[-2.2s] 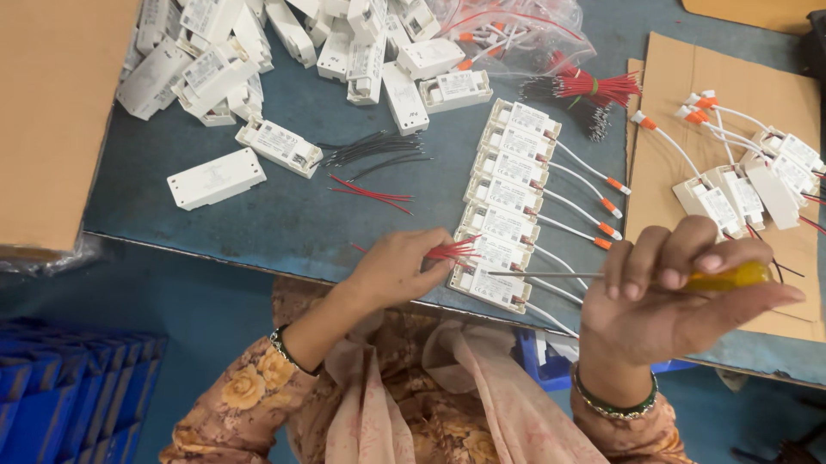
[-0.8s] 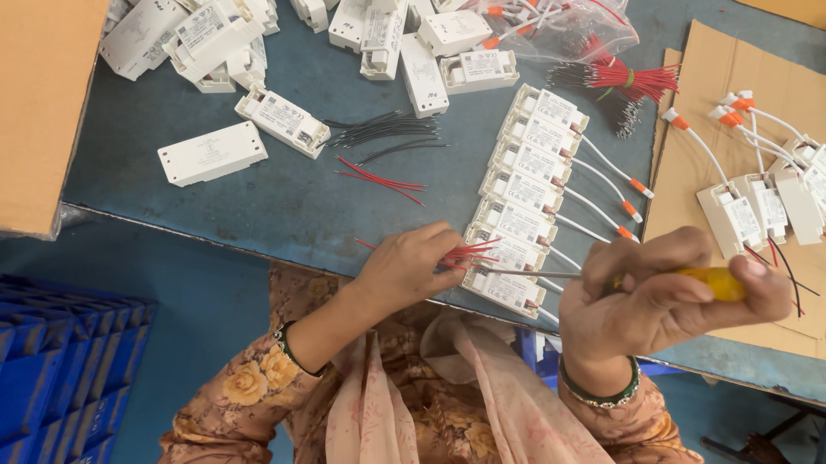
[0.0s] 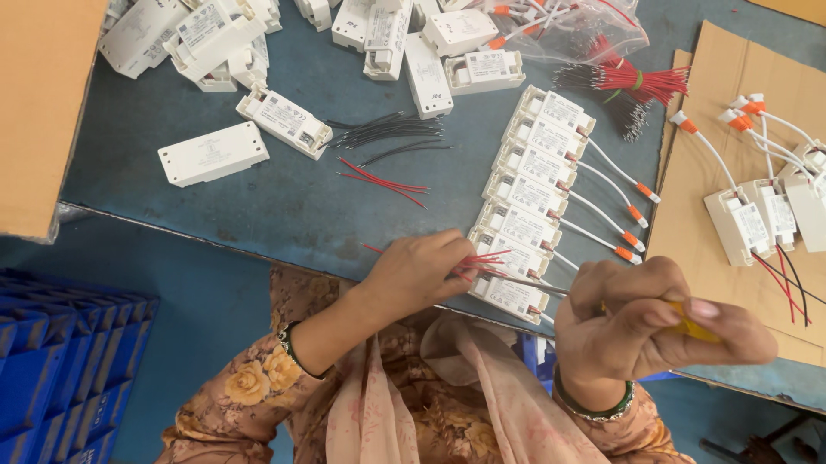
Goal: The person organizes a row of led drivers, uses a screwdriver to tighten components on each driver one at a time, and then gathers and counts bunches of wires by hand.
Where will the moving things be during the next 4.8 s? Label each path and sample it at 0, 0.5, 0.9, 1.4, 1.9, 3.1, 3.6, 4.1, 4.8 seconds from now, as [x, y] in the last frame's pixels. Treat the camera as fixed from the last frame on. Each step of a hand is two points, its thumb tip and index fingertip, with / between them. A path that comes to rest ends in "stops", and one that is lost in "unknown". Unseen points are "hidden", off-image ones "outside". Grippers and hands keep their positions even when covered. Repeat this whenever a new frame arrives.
yellow-handled screwdriver: [671, 316] [740, 269] [708, 227] [680, 228] [672, 240] [662, 250] [660, 247] [666, 231] [718, 163]
small bunch of red wires: [475, 262] [467, 222] [459, 213] [466, 217] [473, 218] [474, 224] [471, 221] [474, 221] [475, 181]
left hand: [472, 274]/[461, 260] [461, 227]/[463, 226] [464, 223]/[467, 213] [468, 234]/[457, 222] [470, 234]/[461, 225] [474, 237]/[456, 226] [470, 235]/[459, 228] [475, 235]/[463, 227] [474, 190]/[472, 181]
right hand: [660, 293]/[686, 305] [756, 268]/[792, 250] [709, 219]/[717, 211] [679, 226]/[699, 213] [657, 228]/[682, 228] [650, 224]/[682, 237] [646, 218]/[681, 232] [655, 219]/[683, 219] [723, 155]/[731, 141]

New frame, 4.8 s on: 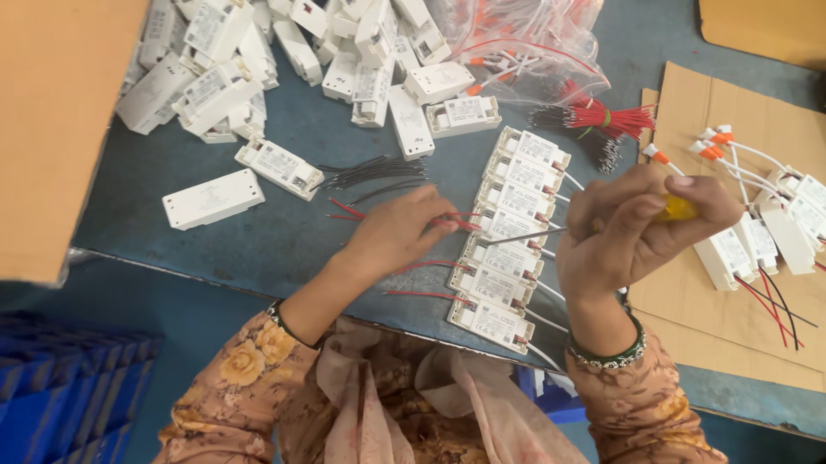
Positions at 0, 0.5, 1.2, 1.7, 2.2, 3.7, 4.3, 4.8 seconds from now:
yellow-handled screwdriver: [658, 210] [639, 218] [633, 215] [698, 190] [657, 142] [638, 144] [670, 110] [665, 106]
small bunch of red wires: [452, 219] [452, 219] [458, 220] [454, 192] [459, 186] [465, 194] [484, 163] [482, 166]
left hand: [451, 229]/[450, 219] [458, 233]/[451, 224] [460, 235]/[453, 225] [446, 196]/[446, 198] [469, 201]/[461, 189] [470, 206]/[464, 198] [486, 174]/[479, 168] [484, 178]/[478, 175]
right hand: [659, 205]/[669, 189] [634, 216]/[653, 199] [619, 195]/[641, 194] [694, 182]/[711, 165] [650, 140]/[656, 119] [625, 133]/[643, 118] [662, 95]/[667, 86] [657, 95]/[667, 83]

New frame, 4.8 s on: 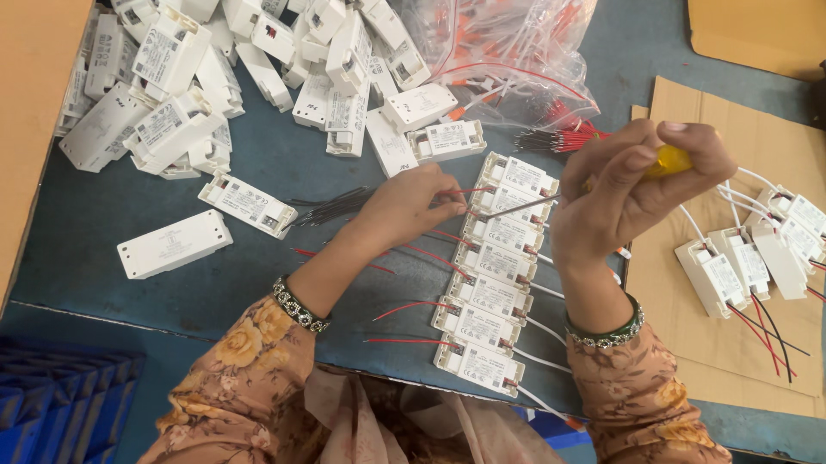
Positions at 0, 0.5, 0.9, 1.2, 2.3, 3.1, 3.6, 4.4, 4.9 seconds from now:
yellow-handled screwdriver: [653, 164] [633, 166] [654, 147] [697, 110] [647, 97] [629, 96] [721, 82] [668, 88] [665, 90]
small bunch of red wires: [460, 195] [462, 197] [462, 189] [473, 172] [470, 181] [469, 181] hidden hidden hidden
left hand: [462, 209]/[456, 204] [466, 210]/[456, 202] [465, 195]/[457, 196] [470, 174]/[466, 173] [462, 177]/[457, 175] [466, 179]/[457, 178] [445, 121]/[443, 105] [486, 149]/[488, 132] [488, 149]/[487, 131]
right hand: [644, 155]/[655, 133] [614, 147]/[631, 140] [650, 130]/[658, 118] [697, 87]/[701, 74] [639, 77]/[648, 66] [619, 74]/[628, 70] [719, 64]/[725, 49] [664, 77]/[668, 60] [662, 81]/[665, 63]

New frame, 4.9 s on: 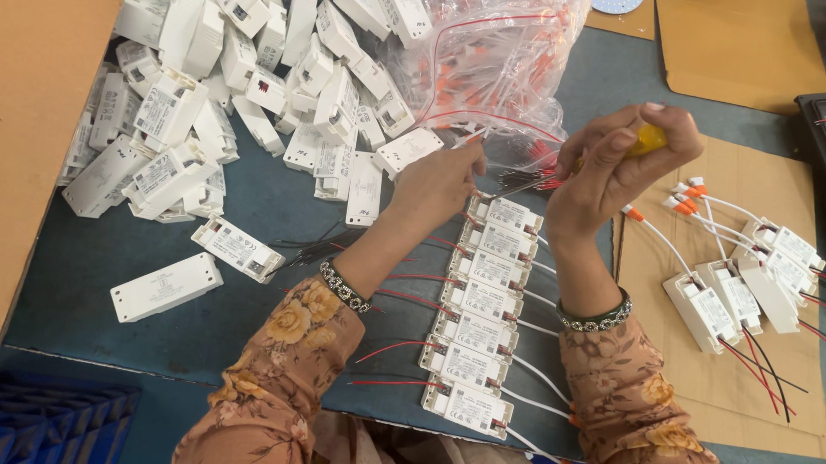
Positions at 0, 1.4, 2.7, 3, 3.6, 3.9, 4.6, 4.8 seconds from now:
yellow-handled screwdriver: [635, 143] [661, 97] [589, 426] stops
bunch of black wires: [318, 247] [318, 247] [318, 247] [318, 247] [318, 247] [370, 232] [343, 184] [320, 188]
left hand: [476, 187]/[475, 171] [494, 191]/[494, 171] [360, 235]/[358, 228] [329, 265]/[325, 260] [348, 267]/[316, 222] [353, 220]/[348, 213] [340, 186]/[342, 186] [330, 174]/[340, 176]
right hand: [631, 135]/[635, 117] [652, 90]/[687, 52] [532, 441]/[557, 446] [535, 438]/[560, 444] [537, 430]/[558, 435] stops

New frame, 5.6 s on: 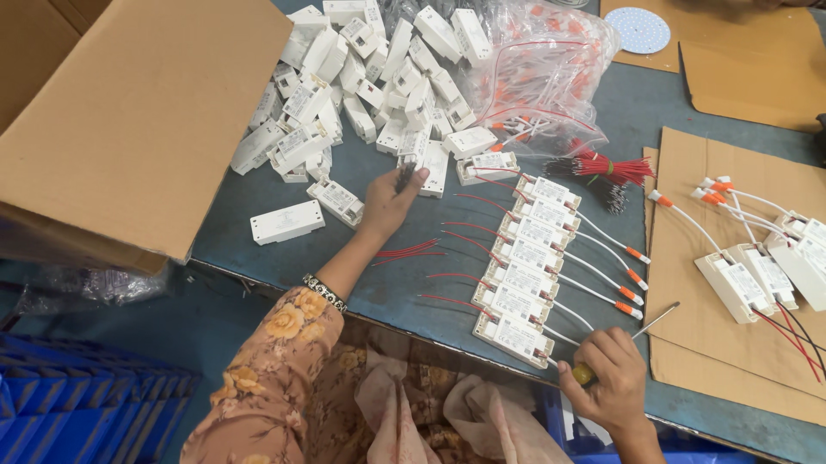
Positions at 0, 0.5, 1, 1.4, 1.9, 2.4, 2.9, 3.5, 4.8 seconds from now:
yellow-handled screwdriver: [613, 351] [612, 353] [660, 328] [640, 338] [617, 350] [642, 347] [682, 352] [659, 337] [611, 377]
bunch of black wires: [405, 175] [400, 155] [404, 360] [417, 364] [427, 353] [423, 338] [428, 326] [446, 311] [464, 318]
left hand: [425, 170]/[420, 184] [406, 166]/[406, 158] [427, 371]/[425, 343] [445, 377]/[443, 343] [451, 369]/[457, 344] [444, 359]/[445, 334] [445, 342]/[448, 318] [453, 335]/[447, 313] [463, 350]/[457, 321]
right hand: [562, 361]/[582, 365] [563, 362]/[582, 366] [612, 332]/[624, 341] [610, 325]/[620, 338] [626, 328]/[635, 344] [697, 338]/[687, 353] outside/[754, 382] [747, 352]/[654, 340] [674, 385]/[600, 389]

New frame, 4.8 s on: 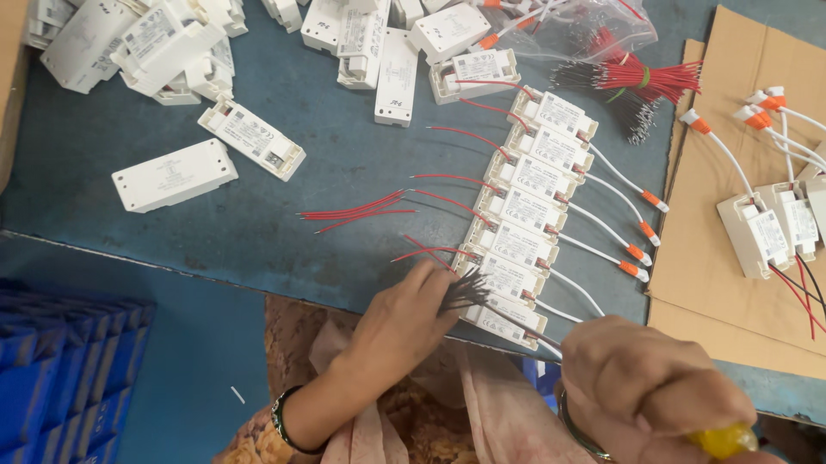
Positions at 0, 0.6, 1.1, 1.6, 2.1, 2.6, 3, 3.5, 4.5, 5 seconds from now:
yellow-handled screwdriver: [671, 414] [769, 339] [686, 295] [670, 292] [660, 293] [656, 293] [669, 292] [646, 307] [727, 224] [691, 205]
bunch of black wires: [463, 291] [444, 252] [444, 243] [455, 241] [463, 245] [466, 251] [467, 249] [469, 251] [436, 181] [459, 210]
left hand: [457, 314]/[451, 279] [419, 281]/[444, 245] [445, 262]/[431, 248] [447, 257]/[434, 243] [444, 263]/[439, 242] [461, 267]/[449, 248] [463, 266]/[451, 245] [460, 265]/[449, 248] [424, 199]/[429, 172] [470, 226]/[465, 208]
right hand: [777, 460]/[651, 420] outside/[744, 345] [812, 313]/[665, 308] [776, 304]/[647, 294] [753, 303]/[639, 295] [737, 301]/[632, 295] [781, 302]/[646, 297] [740, 327]/[622, 306] outside/[697, 234] [797, 192]/[663, 221]

